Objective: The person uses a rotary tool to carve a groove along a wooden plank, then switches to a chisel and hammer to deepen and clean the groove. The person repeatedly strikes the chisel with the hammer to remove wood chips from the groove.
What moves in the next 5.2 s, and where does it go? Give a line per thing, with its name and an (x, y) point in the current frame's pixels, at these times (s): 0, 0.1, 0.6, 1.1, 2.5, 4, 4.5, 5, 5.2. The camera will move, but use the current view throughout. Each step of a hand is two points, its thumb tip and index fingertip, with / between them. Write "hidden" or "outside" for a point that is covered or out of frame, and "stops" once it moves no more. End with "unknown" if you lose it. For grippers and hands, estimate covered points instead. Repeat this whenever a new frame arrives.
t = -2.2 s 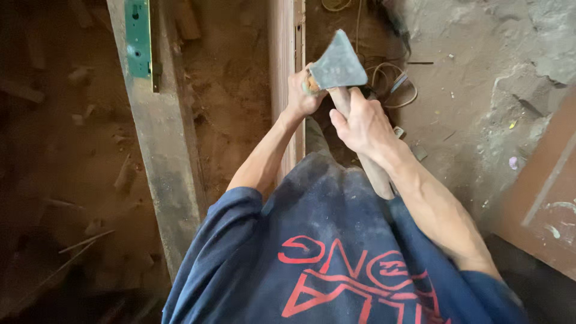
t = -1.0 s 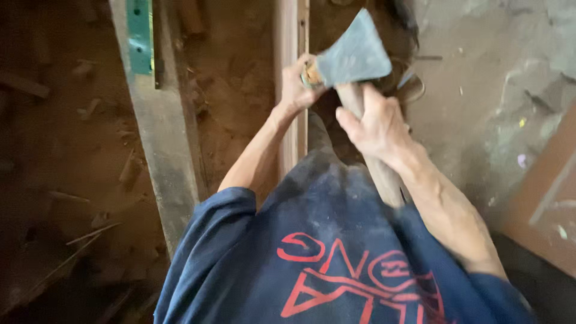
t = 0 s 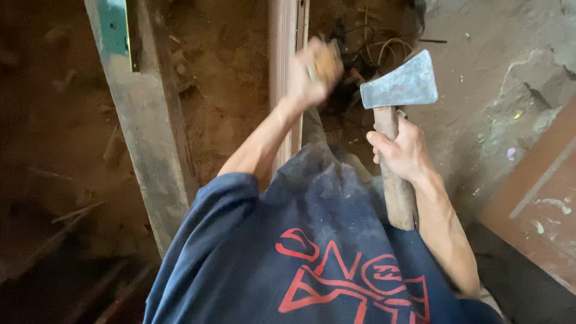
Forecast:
steel hatchet with wooden handle: (387, 121) (387, 123) (385, 122) (394, 108) (463, 63) (367, 84) (377, 115) (374, 130) (371, 125)
chisel with frayed wooden handle and green band: (321, 67) (316, 91) (316, 40) (311, 38) (321, 37) (309, 15) (312, 2) (310, 10) (309, 14)
left hand: (337, 63)/(323, 59) (336, 77)/(321, 76) (343, 51)/(332, 34) (334, 42)/(324, 29) (343, 40)/(330, 27) (329, 13)/(320, 0) (330, 0)/outside unknown
right hand: (370, 134)/(378, 131) (369, 135)/(376, 134) (367, 134)/(373, 132) (371, 124)/(379, 117) (392, 72)/(403, 67) (347, 101)/(354, 98) (360, 126)/(364, 126) (358, 143)/(364, 143) (355, 138)/(360, 139)

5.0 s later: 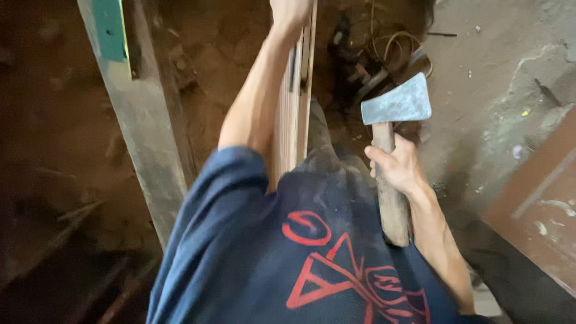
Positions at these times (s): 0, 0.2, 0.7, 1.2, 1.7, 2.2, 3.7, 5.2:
steel hatchet with wooden handle: (385, 137) (382, 132) (382, 131) (429, 102) (485, 87) (400, 85) (408, 98) (353, 102)
chisel with frayed wooden handle and green band: (319, 9) (318, 13) (317, 33) (327, 53) (313, 53) (315, 68) (297, 34) (314, 60)
right hand: (368, 150)/(375, 150) (366, 145)/(371, 146) (365, 145)/(371, 146) (389, 119)/(397, 112) (393, 113)/(407, 100) (361, 109)/(374, 103) (381, 117)/(389, 104) (339, 109)/(358, 85)

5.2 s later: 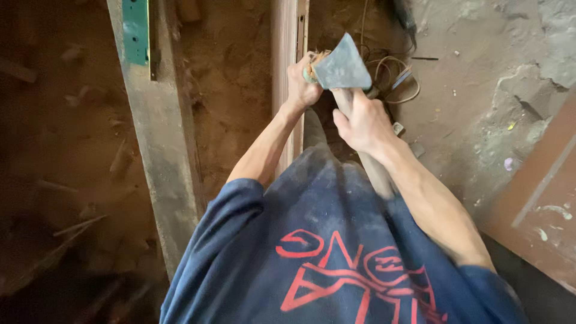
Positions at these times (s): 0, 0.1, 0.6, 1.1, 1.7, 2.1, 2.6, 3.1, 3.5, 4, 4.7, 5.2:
steel hatchet with wooden handle: (346, 99) (358, 90) (357, 94) (363, 81) (308, 66) (204, 58) (298, 60) (170, 65) (274, 77) (397, 134) (407, 121) (358, 110)
chisel with frayed wooden handle and green band: (312, 70) (313, 62) (310, 61) outside (204, 13) (162, 77) (210, 42) (166, 102) (204, 75) (306, 49) (276, 57) (310, 76)
left hand: (330, 67)/(327, 57) (329, 64)/(326, 52) (323, 56)/(318, 43) outside (215, 4)/outside (175, 75)/(140, 61) (220, 36)/(213, 27) (177, 94)/(158, 88) (215, 72)/(208, 64) (324, 52)/(317, 42) (294, 69)/(302, 54) (322, 90)/(326, 73)
right hand: (335, 104)/(349, 85) (350, 98)/(362, 85) (347, 110)/(357, 101) (349, 97)/(349, 98) (298, 86)/(301, 82) (210, 80)/(211, 71) (292, 85)/(295, 73) (177, 85)/(174, 77) (267, 94)/(267, 81) (381, 143)/(388, 128) (378, 137)/(392, 108) (345, 125)/(359, 90)

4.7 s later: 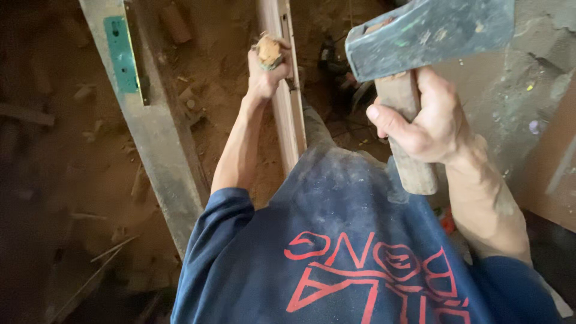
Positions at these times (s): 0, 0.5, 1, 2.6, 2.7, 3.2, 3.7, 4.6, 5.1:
steel hatchet with wooden handle: (400, 86) (355, 87) (381, 70) (382, 111) (379, 108) (389, 97) (338, 117) (405, 28) (370, 29)
chisel with frayed wooden handle and green band: (269, 54) (305, 65) (311, 65) (268, 6) (290, 29) (295, 59) (304, 92) (302, 43) (305, 49)
left hand: (288, 62)/(293, 46) (319, 76)/(320, 59) (320, 74)/(315, 61) (305, 6)/(293, 4) (313, 27)/(301, 24) (316, 59)/(304, 57) (320, 84)/(312, 75) (319, 48)/(307, 37) (323, 56)/(311, 43)
right hand: (374, 107)/(384, 76) (344, 104)/(352, 67) (345, 84)/(355, 73) (370, 124)/(373, 118) (369, 122)/(371, 113) (370, 114)/(376, 95) (326, 117)/(337, 107) (332, 53)/(335, 52) (330, 50)/(332, 57)

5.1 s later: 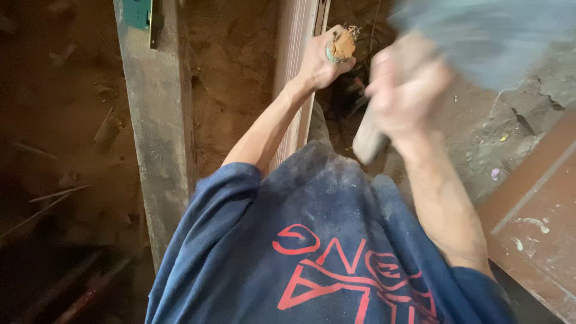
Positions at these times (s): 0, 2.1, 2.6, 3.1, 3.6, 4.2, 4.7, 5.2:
steel hatchet with wooden handle: (423, 56) (385, 113) (399, 109) (391, 74) (368, 92) (415, 102) (431, 138) (412, 128)
chisel with frayed wooden handle and green band: (338, 49) (339, 13) (345, 16) (323, 5) (337, 40) (338, 21) (338, 87) (334, 68)
left hand: (354, 62)/(346, 45) (368, 5)/outside (371, 16)/(354, 16) (356, 21)/(341, 15) (353, 41)/(344, 25) (365, 32)/(351, 23) (355, 78)/(346, 75) (351, 65)/(346, 58)
right hand: (376, 62)/(375, 70) (367, 121)/(373, 118) (380, 116)/(388, 107) (379, 80)/(394, 73) (356, 94)/(371, 79) (395, 116)/(402, 99) (385, 127)/(390, 121) (376, 113)/(380, 106)

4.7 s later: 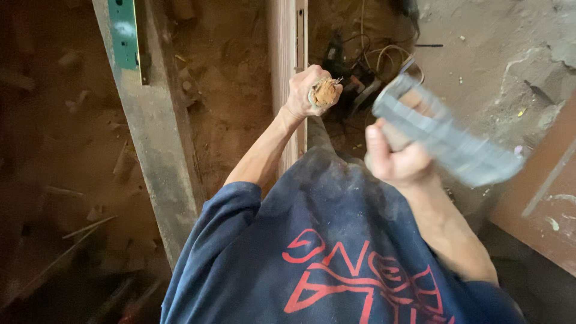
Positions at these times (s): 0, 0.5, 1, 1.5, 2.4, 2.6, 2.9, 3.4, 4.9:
steel hatchet with wooden handle: (414, 133) (392, 126) (389, 103) (371, 101) (376, 100) (370, 106) (371, 97) (378, 107) (387, 80)
chisel with frayed wooden handle and green band: (322, 95) (316, 77) (314, 69) (307, 68) (304, 43) (306, 30) (309, 10) (310, 29) (311, 67)
left hand: (338, 83)/(327, 82) (332, 72)/(326, 65) (330, 72)/(322, 61) (326, 69)/(317, 60) (327, 29)/(314, 29) (334, 16)/(326, 22) (331, 11)/(318, 8) (331, 31)/(320, 24) (330, 77)/(321, 57)
right hand: (367, 128)/(371, 122) (354, 116)/(358, 110) (348, 104)/(354, 110) (341, 97)/(350, 95) (356, 109)/(364, 100) (355, 113)/(362, 104) (354, 105)/(360, 95) (359, 115)/(367, 100) (342, 86)/(359, 65)

